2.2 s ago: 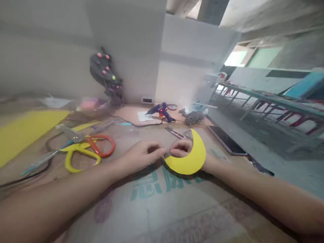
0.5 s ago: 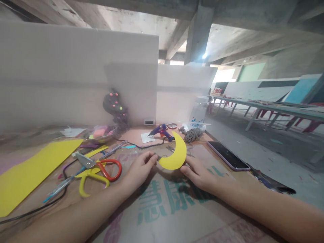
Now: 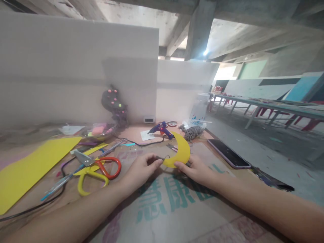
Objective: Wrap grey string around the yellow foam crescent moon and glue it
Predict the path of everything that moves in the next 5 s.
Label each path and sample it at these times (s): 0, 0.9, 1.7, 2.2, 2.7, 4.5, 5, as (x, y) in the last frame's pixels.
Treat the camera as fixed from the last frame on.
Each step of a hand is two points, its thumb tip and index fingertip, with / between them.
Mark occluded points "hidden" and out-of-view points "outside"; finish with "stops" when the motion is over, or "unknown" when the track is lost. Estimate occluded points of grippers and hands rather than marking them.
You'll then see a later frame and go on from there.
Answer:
yellow foam crescent moon: (183, 153) (174, 182) (167, 172) (169, 172) (170, 174) (170, 184) (170, 183)
length of grey string: (165, 158) (170, 162) (178, 153) (188, 145) (181, 179) (175, 183) (177, 184)
blue hot glue gun: (160, 128) (160, 128) (160, 128) (160, 128) (160, 128) hidden (171, 124)
left hand: (164, 160)/(162, 165) (161, 155)/(159, 165) (155, 148)/(153, 156) (155, 149)/(153, 158) (156, 150)/(154, 159) (159, 156)/(159, 164) (159, 156)/(159, 164)
right hand: (175, 162)/(178, 169) (179, 168)/(176, 166) (187, 159)/(184, 160) (198, 130)/(197, 136) (199, 160)/(180, 151) unknown

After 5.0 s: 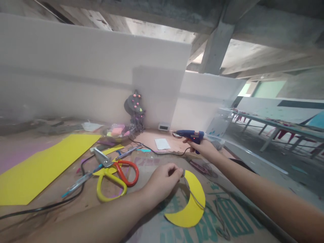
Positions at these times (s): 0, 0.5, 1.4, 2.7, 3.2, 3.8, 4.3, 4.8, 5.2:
yellow foam crescent moon: (196, 205) (195, 198) (188, 201) (189, 199) (188, 197) (188, 197) (189, 198) stops
length of grey string: (204, 208) (206, 200) (203, 198) stops
blue hot glue gun: (192, 136) (214, 164) (211, 174) (211, 175) (211, 174) (211, 173) stops
left hand: (182, 170)/(180, 179) (179, 164)/(176, 175) (178, 163)/(175, 174) (179, 164)/(176, 174) (178, 163)/(176, 174) (179, 164)/(177, 173) stops
right hand: (187, 141)/(185, 142) (207, 166)/(203, 172) (205, 179)/(205, 184) (204, 180)/(202, 179) (203, 178)/(205, 184) (204, 178)/(203, 181) (204, 176)/(202, 177) stops

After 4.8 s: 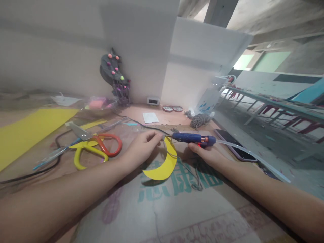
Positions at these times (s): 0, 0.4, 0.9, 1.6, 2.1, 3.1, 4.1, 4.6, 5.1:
yellow foam crescent moon: (170, 165) (169, 165) (171, 162) (170, 163) (173, 162) (174, 166) (173, 167) (175, 171) (174, 171)
length of grey string: (182, 163) (182, 162) (183, 162) (183, 161) (184, 161) (184, 164) (176, 150) (179, 138) (174, 147)
blue hot glue gun: (194, 140) (194, 139) (195, 140) (194, 140) (199, 129) (164, 111) stops
left hand: (163, 135)/(161, 143) (163, 135)/(162, 144) (162, 134)/(160, 142) (162, 134)/(161, 142) (163, 134)/(161, 144) (166, 138)/(164, 147) (165, 138)/(161, 148) (168, 142)/(165, 150) (168, 141)/(165, 150)
right hand: (187, 143)/(186, 144) (187, 143)/(186, 143) (189, 144)/(189, 145) (187, 143)/(186, 144) (192, 132)/(190, 140) (163, 116)/(165, 116) (183, 148)/(178, 147) (185, 134)/(183, 136) (180, 136)/(174, 125)

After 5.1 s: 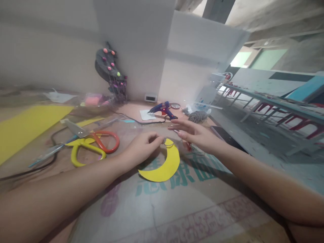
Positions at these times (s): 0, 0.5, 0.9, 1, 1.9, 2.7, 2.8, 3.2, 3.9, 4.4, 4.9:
yellow foam crescent moon: (171, 166) (171, 166) (173, 173) (172, 173) (172, 177) (174, 177) (174, 177) (176, 170) (174, 156) stops
length of grey string: (171, 143) (171, 144) (172, 142) (171, 142) (170, 144) (170, 145) (170, 144) (173, 137) (163, 135) stops
left hand: (165, 138)/(162, 146) (165, 138)/(161, 147) (167, 143)/(163, 153) (167, 142)/(163, 152) (167, 145)/(163, 155) (168, 146)/(163, 156) (168, 147)/(163, 157) (168, 142)/(164, 151) (162, 133)/(161, 142) (167, 140)/(166, 139) (166, 138)/(167, 138)
right hand: (177, 133)/(171, 121) (174, 144)/(175, 146) (174, 137)/(174, 140) (175, 136)/(175, 139) (172, 139)/(172, 141) (171, 137)/(171, 139) (171, 138)/(171, 140) (177, 134)/(172, 127) (173, 138)/(176, 145) stops

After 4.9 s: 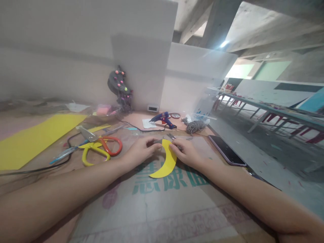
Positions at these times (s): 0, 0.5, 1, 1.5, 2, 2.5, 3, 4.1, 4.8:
yellow foam crescent moon: (170, 163) (170, 161) (170, 161) (170, 161) (170, 162) (170, 163) (172, 170) (175, 178) (172, 165)
length of grey string: (160, 142) (159, 140) (159, 141) (160, 140) (160, 141) (160, 141) (167, 142) (166, 151) (162, 143)
left hand: (162, 144)/(164, 144) (154, 134)/(152, 139) (152, 132)/(152, 140) (157, 142)/(160, 140) (162, 145)/(160, 147) (161, 142)/(159, 145) (164, 147)/(162, 151) (165, 153)/(165, 158) (161, 143)/(161, 147)
right hand: (170, 146)/(174, 152) (171, 145)/(174, 151) (170, 145)/(174, 151) (171, 144)/(175, 151) (171, 146)/(174, 151) (170, 145)/(174, 152) (174, 140)/(170, 141) (168, 147)/(166, 149) (170, 143)/(171, 150)

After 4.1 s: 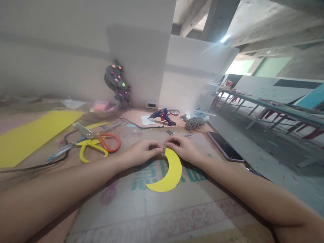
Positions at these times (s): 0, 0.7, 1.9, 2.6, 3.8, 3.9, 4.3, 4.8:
yellow foam crescent moon: (174, 174) (171, 161) (170, 161) (168, 162) (168, 161) (168, 161) (168, 163) (168, 167)
length of grey string: (165, 147) (161, 140) (161, 140) (160, 139) (160, 139) (160, 139) (160, 140) (163, 144)
left hand: (164, 150)/(163, 155) (160, 140)/(159, 144) (159, 138)/(157, 147) (157, 136)/(156, 146) (159, 138)/(157, 144) (158, 138)/(157, 143) (158, 139)/(158, 145) (162, 143)/(161, 148)

